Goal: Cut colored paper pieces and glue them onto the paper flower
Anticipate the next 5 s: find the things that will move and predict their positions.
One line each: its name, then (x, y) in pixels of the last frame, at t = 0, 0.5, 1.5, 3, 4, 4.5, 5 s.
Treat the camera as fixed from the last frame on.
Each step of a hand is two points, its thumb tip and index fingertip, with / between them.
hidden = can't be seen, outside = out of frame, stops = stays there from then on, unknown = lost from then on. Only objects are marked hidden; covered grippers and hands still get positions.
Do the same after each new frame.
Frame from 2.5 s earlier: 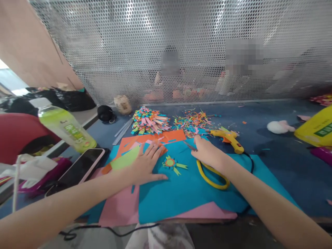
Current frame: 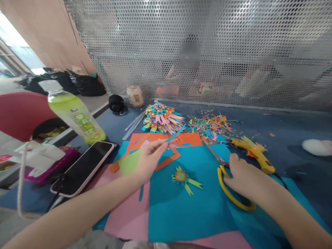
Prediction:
yellow and red handled scissors: (224, 169) (216, 165) (219, 165) (215, 166) (200, 161) (196, 166) (195, 168)
long pink paper strip: hidden hidden hidden hidden (167, 146) (172, 141) (169, 137)
left hand: (168, 142)/(172, 145) (167, 143)/(171, 146) (197, 121)/(197, 115) (168, 152)/(171, 137) (167, 136)/(166, 137) (162, 133)/(162, 135) (159, 131)/(160, 132)
right hand: (229, 174)/(231, 167) (227, 173)/(223, 159) (223, 174)/(218, 160) (219, 172)/(217, 161) (197, 167)/(205, 152) (196, 174)/(201, 153) (197, 176)/(199, 154)

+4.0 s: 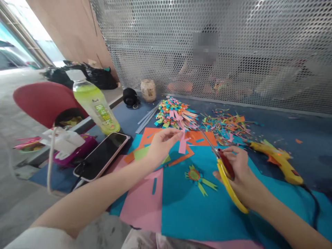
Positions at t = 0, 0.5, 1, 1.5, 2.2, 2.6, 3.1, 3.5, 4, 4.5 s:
yellow and red handled scissors: (221, 162) (220, 169) (221, 171) (219, 173) stops
long pink paper strip: (183, 142) (190, 138) (187, 134) (190, 139) stops
left hand: (183, 133)/(182, 134) (180, 129)/(179, 131) (177, 127)/(177, 128) (181, 132)/(181, 133) (190, 144)/(193, 152) (190, 145)/(194, 152) (190, 146)/(195, 153) (192, 145)/(196, 152) (192, 145)/(196, 151) (194, 146)/(194, 153)
right hand: (213, 168)/(223, 153) (213, 175)/(217, 154) (215, 177)/(216, 154) (213, 178)/(214, 156) (211, 181)/(213, 157) (211, 182)/(213, 157) (214, 185)/(213, 157) (212, 183)/(213, 157) (213, 181)/(211, 157) (213, 179)/(211, 158)

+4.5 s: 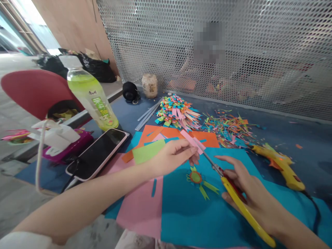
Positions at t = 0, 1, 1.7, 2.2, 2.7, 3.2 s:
long pink paper strip: (192, 141) (196, 145) (198, 149) (198, 151) (196, 148) (198, 151)
left hand: (200, 148)/(199, 156) (196, 144)/(198, 158) (200, 148)/(199, 161) (201, 150)/(198, 162) (198, 147)/(196, 161) (200, 151)/(198, 163)

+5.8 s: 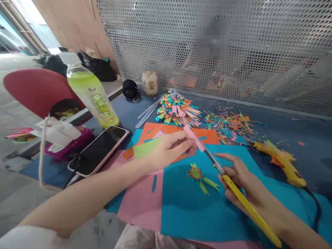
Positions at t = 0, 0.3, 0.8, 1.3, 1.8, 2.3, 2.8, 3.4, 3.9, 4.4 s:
yellow and red handled scissors: (226, 178) (225, 178) (225, 178) (226, 178) (225, 179) (224, 179) (223, 179) (233, 164) (225, 178) (224, 179)
long pink paper strip: (194, 138) (194, 139) (195, 139) (195, 140) (196, 142) (197, 144) (198, 146) (197, 144) (199, 147) (199, 150)
left hand: (194, 141)/(196, 149) (195, 141)/(196, 149) (195, 142)/(196, 150) (195, 142)/(197, 150) (196, 144)/(197, 154) (200, 146)/(197, 157) (202, 148)/(198, 158) (200, 146)/(200, 155) (201, 149)/(201, 159) (205, 153)/(201, 161)
right hand: (219, 185)/(215, 159) (219, 186)/(215, 159) (218, 186)/(215, 159) (218, 186)/(215, 159) (217, 185)/(215, 158) (217, 186)/(215, 158) (217, 187)/(215, 159) (223, 165)/(230, 147) (217, 186)/(216, 157) (216, 186)/(215, 158)

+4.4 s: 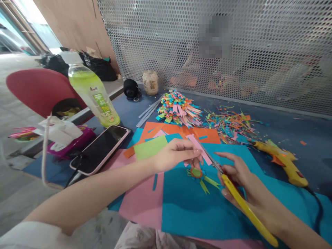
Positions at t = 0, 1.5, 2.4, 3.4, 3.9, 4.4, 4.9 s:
yellow and red handled scissors: (225, 178) hidden (225, 169) (224, 170) (223, 171) (222, 170) (222, 167)
long pink paper strip: (200, 149) (192, 138) (195, 127) (204, 137) (205, 139) (212, 150) (212, 150)
left hand: (206, 151)/(202, 160) (194, 142)/(195, 147) (191, 132)/(189, 131) (198, 142)/(194, 141) (199, 142)/(195, 143) (194, 143)/(192, 144) (193, 161)/(201, 151)

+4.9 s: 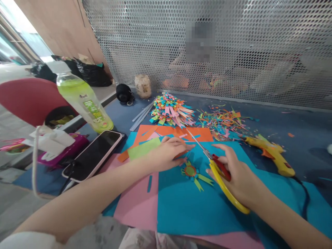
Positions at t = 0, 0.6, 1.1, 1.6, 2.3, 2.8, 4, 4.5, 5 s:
yellow and red handled scissors: (214, 164) (214, 160) (216, 165) (212, 167) (215, 165) (218, 172) stops
short pink paper strip: (184, 158) (187, 155) (202, 174) (206, 171) (205, 171) (188, 141) stops
left hand: (186, 160)/(194, 150) (190, 150)/(191, 148) (205, 166)/(202, 157) (210, 168)/(203, 157) (204, 177)/(204, 165) (191, 144)/(185, 142) (190, 145)/(181, 144) (190, 144)/(182, 144) (191, 143)/(185, 140)
right hand: (209, 169)/(213, 148) (208, 164)/(215, 144) (204, 177)/(219, 152) (203, 178)/(216, 148) (205, 173)/(218, 146) (210, 178)/(214, 148) (209, 179)/(210, 151) (209, 177)/(210, 151) (209, 173)/(212, 148)

